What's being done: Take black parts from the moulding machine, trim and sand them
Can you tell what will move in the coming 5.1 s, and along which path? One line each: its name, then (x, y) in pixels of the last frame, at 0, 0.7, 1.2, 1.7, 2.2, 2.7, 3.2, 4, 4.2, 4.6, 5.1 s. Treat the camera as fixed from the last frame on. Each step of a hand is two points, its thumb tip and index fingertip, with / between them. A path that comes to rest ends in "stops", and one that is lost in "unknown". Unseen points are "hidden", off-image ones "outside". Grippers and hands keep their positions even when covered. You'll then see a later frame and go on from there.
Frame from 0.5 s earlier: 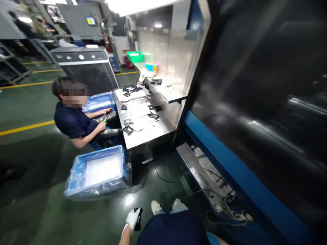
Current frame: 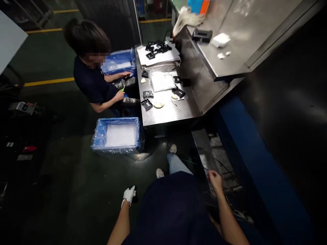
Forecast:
black moulded plastic part: (135, 195) (136, 154) (137, 132) (145, 120) (160, 112) (165, 104) (170, 101) (168, 101) (173, 106) (172, 108) (169, 108)
thin metal trimming knife: (176, 105) (176, 105) (175, 112) (195, 171) (196, 134) (179, 110) (170, 111) (182, 110) (185, 106) (180, 105) (173, 111)
left hand: (135, 183)/(135, 188) (138, 150)/(136, 151) (138, 129)/(136, 132) (146, 117)/(145, 118) (161, 111)/(159, 113) (166, 107)/(163, 109) (170, 107)/(172, 105) (163, 98)/(164, 101) (170, 106)/(166, 105) (178, 114)/(172, 102) (176, 112)/(170, 101)

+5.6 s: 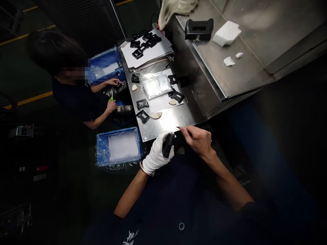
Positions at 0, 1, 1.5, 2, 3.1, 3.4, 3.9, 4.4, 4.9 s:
black moulded plastic part: (168, 144) (141, 149) (137, 142) hidden (166, 136) (158, 134) (163, 135) (159, 132) (160, 135)
thin metal trimming knife: (180, 128) (178, 115) stops
beige sanding pad: (173, 102) (172, 103) (172, 103) (185, 118) (172, 120) (185, 128) (173, 142) (172, 143) (171, 142)
left hand: (173, 147)/(171, 132) (147, 150)/(138, 136) (145, 141)/(133, 129) unknown
right hand: (182, 129)/(187, 136) (171, 106)/(172, 103) (172, 101)/(170, 101) (184, 121)/(184, 118) (170, 124)/(170, 122) (182, 133)/(180, 125) (169, 144)/(166, 137) (167, 143)/(165, 140) (166, 144)/(164, 142)

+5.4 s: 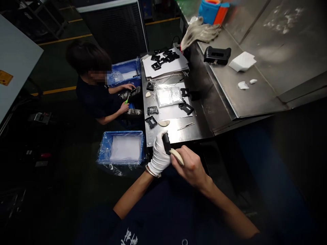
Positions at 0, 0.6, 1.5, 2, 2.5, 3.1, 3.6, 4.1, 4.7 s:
black moulded plastic part: (167, 143) (162, 141) (168, 142) (167, 139) (168, 138) (167, 134) (168, 136) (167, 139) (163, 138)
beige sanding pad: (177, 157) (174, 164) (177, 151) (175, 154) (176, 150) (176, 146) (175, 143) (175, 148) (179, 159)
left hand: (175, 144)/(167, 131) (169, 143)/(163, 128) (169, 139)/(166, 131) (171, 137)/(167, 128) (167, 134)/(167, 127) (169, 132)/(169, 121) (169, 133)/(168, 123) (168, 136)/(166, 126) (168, 139)/(163, 123)
right hand: (174, 154)/(174, 154) (171, 160)/(172, 161) (172, 153)/(172, 152) (172, 151)/(172, 150) (173, 148)/(172, 149) (174, 145)/(171, 145) (171, 144)/(171, 145) (170, 148)/(171, 147) (174, 156)/(175, 159)

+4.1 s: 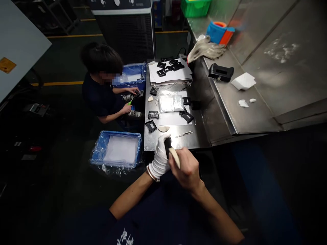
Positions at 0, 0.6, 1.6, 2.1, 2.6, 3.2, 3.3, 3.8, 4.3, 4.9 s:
black moulded plastic part: (168, 147) (164, 146) (168, 151) (165, 148) (169, 151) (170, 152) (169, 151) (169, 152) (169, 154) (165, 146)
beige sanding pad: (175, 157) (178, 169) (177, 158) (173, 165) (177, 156) (181, 151) (179, 151) (178, 152) (179, 154) (173, 158)
left hand: (169, 144)/(168, 134) (168, 147)/(166, 132) (175, 151)/(170, 143) (171, 147)/(166, 136) (174, 148)/(170, 138) (176, 151)/(173, 139) (176, 151)/(172, 139) (177, 152)/(172, 140) (176, 153)/(173, 142) (172, 146)/(168, 135)
right hand: (170, 157)/(171, 156) (173, 166)/(174, 169) (173, 154)/(174, 155) (170, 162)/(171, 165) (172, 153)/(174, 156) (176, 151)/(179, 154) (175, 150)/(178, 154) (174, 150)/(176, 152) (175, 149)/(176, 153) (169, 155)/(171, 158)

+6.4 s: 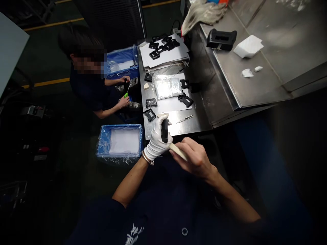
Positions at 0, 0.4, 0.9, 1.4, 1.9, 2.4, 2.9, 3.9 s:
black moulded plastic part: (165, 131) (170, 136) (169, 135) (170, 134) (167, 135) (169, 137) (167, 133) (150, 119)
beige sanding pad: (178, 152) (176, 145) (181, 138) (184, 138) (171, 156) (179, 135) (190, 152) (156, 122)
left hand: (171, 133)/(169, 117) (175, 137)/(175, 123) (173, 138)/(173, 121) (176, 134)/(174, 120) (171, 133)/(170, 121) (175, 136)/(173, 124) (171, 136)/(169, 119) (153, 116)/(150, 108)
right hand: (173, 151)/(175, 151) (172, 147)/(175, 148) (177, 140)/(181, 144) (178, 135)/(181, 138) (167, 153)/(172, 157) (173, 136)/(178, 139) (185, 152)/(188, 154) (151, 122)/(155, 125)

